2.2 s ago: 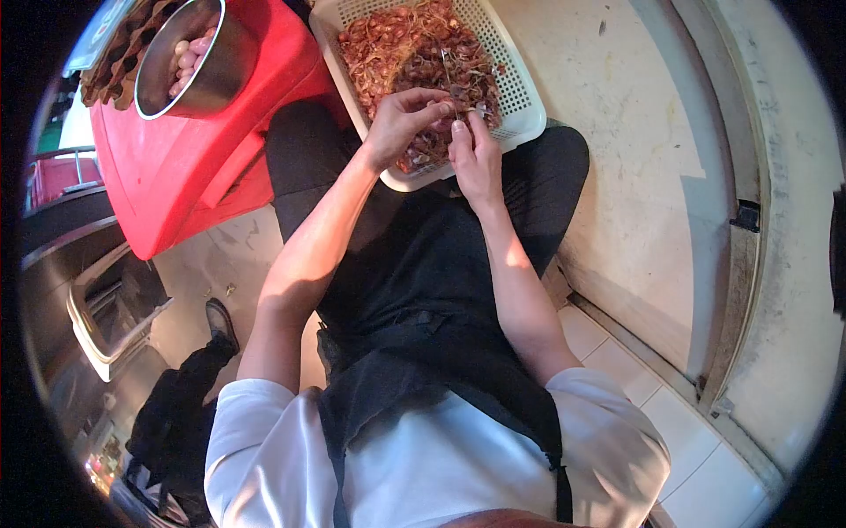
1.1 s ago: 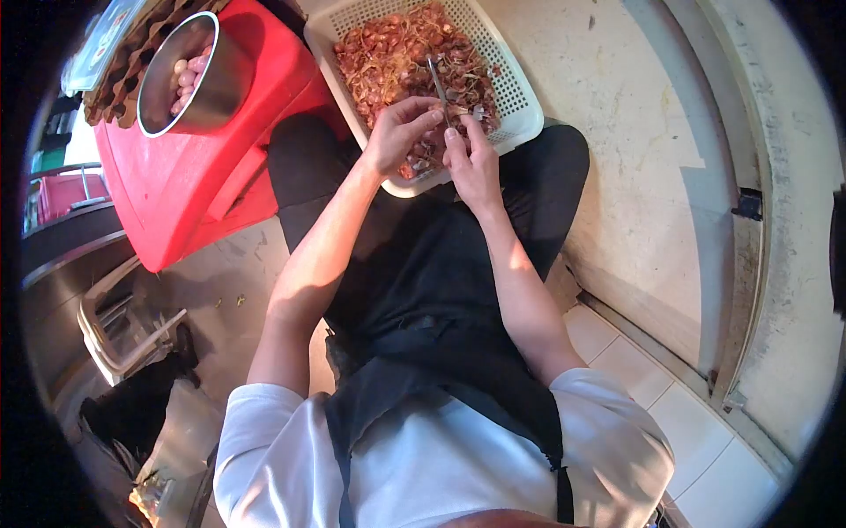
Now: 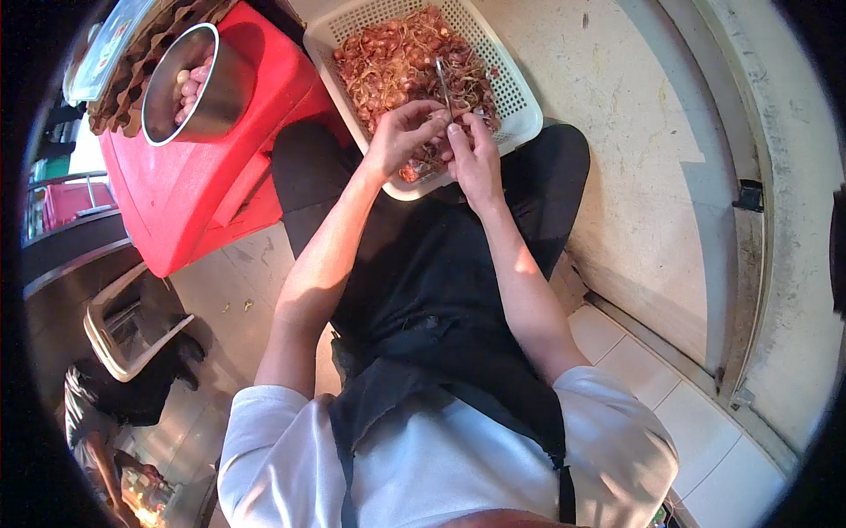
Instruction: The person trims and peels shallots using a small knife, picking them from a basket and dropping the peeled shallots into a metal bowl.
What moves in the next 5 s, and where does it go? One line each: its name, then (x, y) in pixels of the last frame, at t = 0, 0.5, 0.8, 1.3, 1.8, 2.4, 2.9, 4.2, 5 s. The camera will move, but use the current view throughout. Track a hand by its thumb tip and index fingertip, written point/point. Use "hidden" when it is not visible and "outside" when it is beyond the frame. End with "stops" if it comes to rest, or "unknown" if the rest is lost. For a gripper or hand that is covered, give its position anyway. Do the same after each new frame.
small white-handled knife: (449, 112) (462, 130) (470, 132) (463, 139) (442, 127) (445, 125) (440, 119) (452, 116) (460, 133)
right hand: (452, 127)/(451, 120) (464, 126)/(453, 123) (473, 122)/(463, 122) (465, 136)/(468, 121) (446, 143)/(457, 119) (446, 139)/(456, 120) (446, 135)/(450, 122) (452, 126)/(453, 125) (464, 122)/(454, 125)

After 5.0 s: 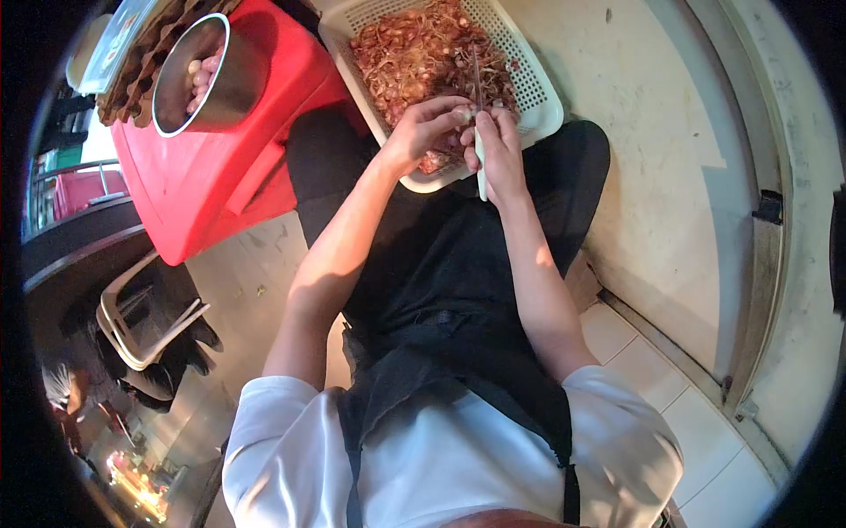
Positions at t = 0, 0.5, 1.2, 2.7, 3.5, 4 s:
left hand: (461, 113)/(470, 105) (445, 120)/(450, 98) (445, 115)/(459, 103) (447, 112)/(467, 118) (446, 107)/(462, 111) (445, 107)/(457, 111)
right hand: (483, 114)/(473, 117) (476, 118)/(484, 114) (468, 134)/(473, 118) (477, 131)/(471, 128) (471, 137)/(475, 116) (471, 137)/(473, 117)

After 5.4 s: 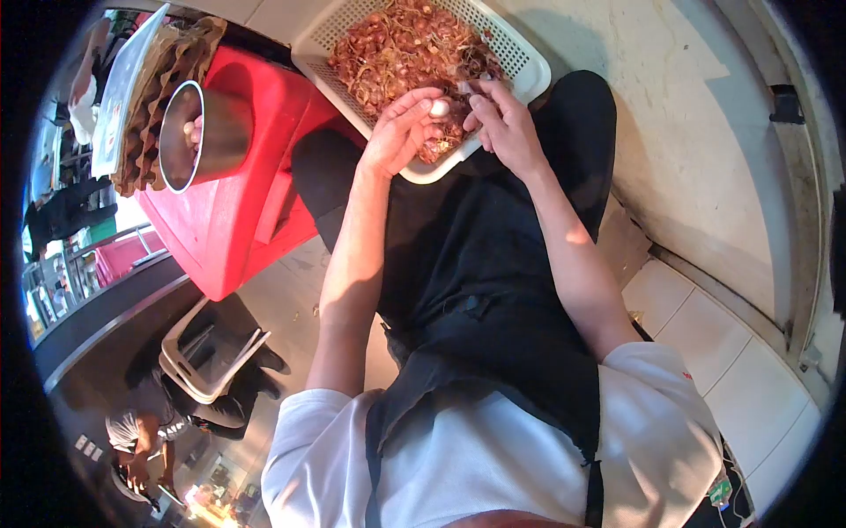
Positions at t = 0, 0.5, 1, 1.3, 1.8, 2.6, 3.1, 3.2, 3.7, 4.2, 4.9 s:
small white-handled knife: (465, 92) (445, 107) (471, 102) (447, 108) (462, 117) (449, 106) (458, 103) (466, 100) (453, 105) (451, 109) (471, 100)
left hand: (424, 101)/(438, 94) (422, 102)/(433, 99) (425, 102)/(436, 91) (424, 104)/(435, 93) (425, 103)/(439, 91) (427, 106)/(439, 96) (433, 108)/(444, 99) (433, 107)/(444, 98) (434, 107)/(446, 101) (437, 111)/(447, 102) (436, 124)/(448, 103)
right hand: (471, 104)/(467, 94) (453, 120)/(451, 103) (465, 112)/(466, 97) (453, 119)/(451, 102) (462, 112)/(449, 107) (456, 119)/(454, 104) (462, 115)/(461, 100) (467, 113)/(467, 96) (460, 119)/(456, 103) (460, 118)/(457, 107) (474, 109)/(473, 94)

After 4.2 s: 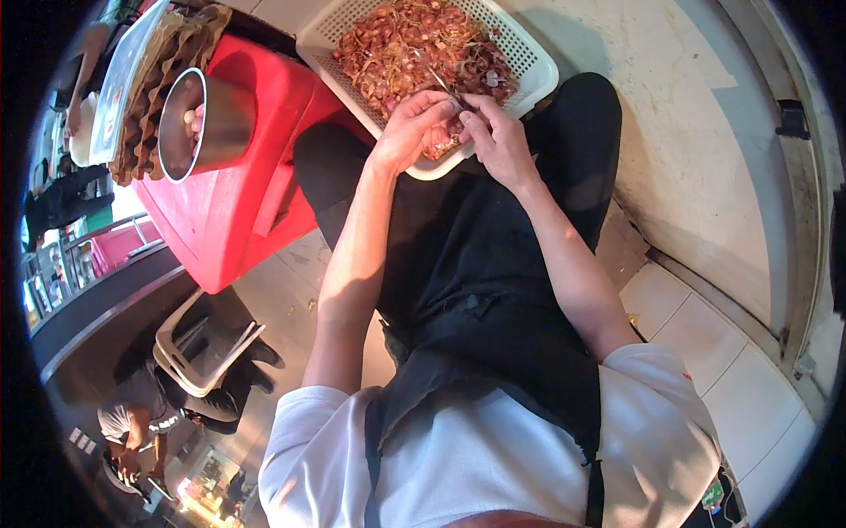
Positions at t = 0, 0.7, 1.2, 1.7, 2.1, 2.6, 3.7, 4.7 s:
small white-handled knife: (459, 106) (479, 98) (456, 106) (468, 105) (477, 100) (458, 106) (506, 100) (522, 89)
small shallot: (451, 110) (451, 114) (448, 106) (452, 107) (452, 106) (450, 107) (426, 98) hidden
left hand: (443, 107)/(454, 99) (442, 120)/(455, 100) (443, 105)/(451, 91) (443, 108)/(454, 92) (445, 106)/(455, 91) (446, 106)/(453, 96) (428, 93)/(433, 89) (404, 124)/(397, 94)
right hand: (467, 115)/(464, 104) (482, 106)/(481, 92) (464, 119)/(465, 97) (472, 113)/(467, 100) (481, 111)/(479, 95) (466, 118)/(464, 99) (503, 97)/(510, 83) (522, 97)/(515, 92)

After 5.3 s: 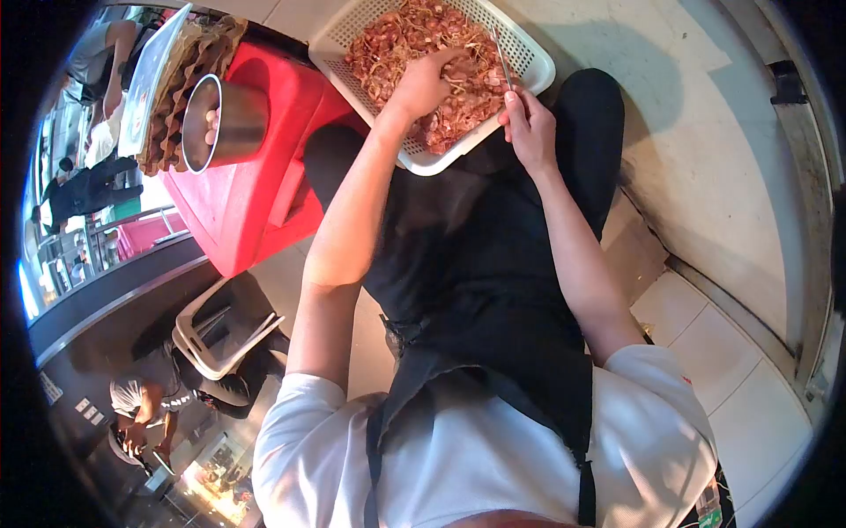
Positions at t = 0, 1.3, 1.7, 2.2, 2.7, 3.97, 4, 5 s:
small white-handled knife: (509, 87) (508, 89) (505, 91) (505, 93) (504, 93) (442, 106) stops
small shallot: hidden hidden hidden (443, 69) (429, 85) (433, 105) (433, 106) (431, 115)
left hand: (453, 80)/(462, 53) (471, 126)/(468, 107) (459, 87)/(450, 81) (442, 71)/(447, 73) (427, 97)/(432, 75) (424, 101)/(432, 91) (423, 102)/(432, 93) (427, 112)/(432, 105)
right hand: (508, 94)/(501, 93) (515, 90)/(501, 87) (509, 94)/(496, 92) (509, 93)/(498, 91) (509, 93)/(497, 91) (446, 118)/(450, 106) (445, 119)/(449, 107) (441, 118)/(442, 118)

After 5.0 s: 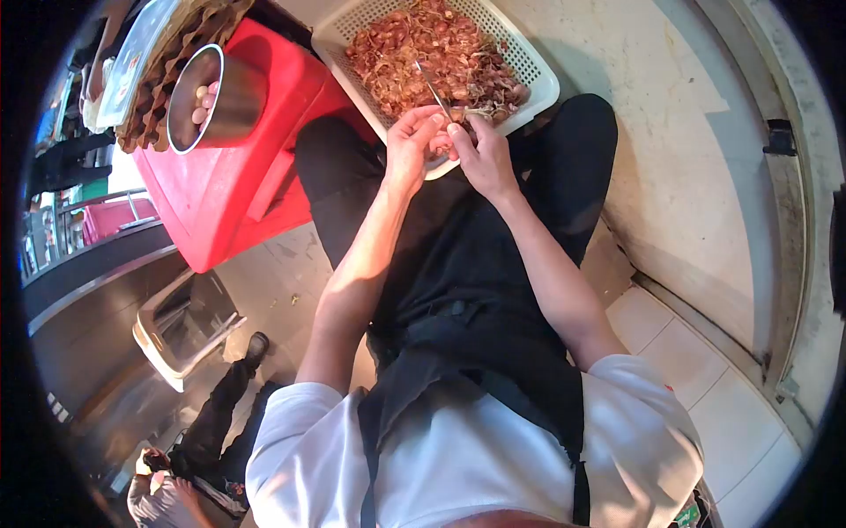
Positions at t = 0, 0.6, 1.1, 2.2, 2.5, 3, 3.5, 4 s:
small white-handled knife: (448, 116) (458, 121) (464, 138) (442, 129) (440, 125) (445, 120) (458, 125) (452, 120)
left hand: (437, 117)/(441, 110) (446, 123)/(441, 106) (432, 117)/(444, 104) (421, 110)/(429, 102) (420, 111)/(430, 104) (432, 115)/(434, 106) (439, 120)/(439, 105) (434, 112)/(440, 103)

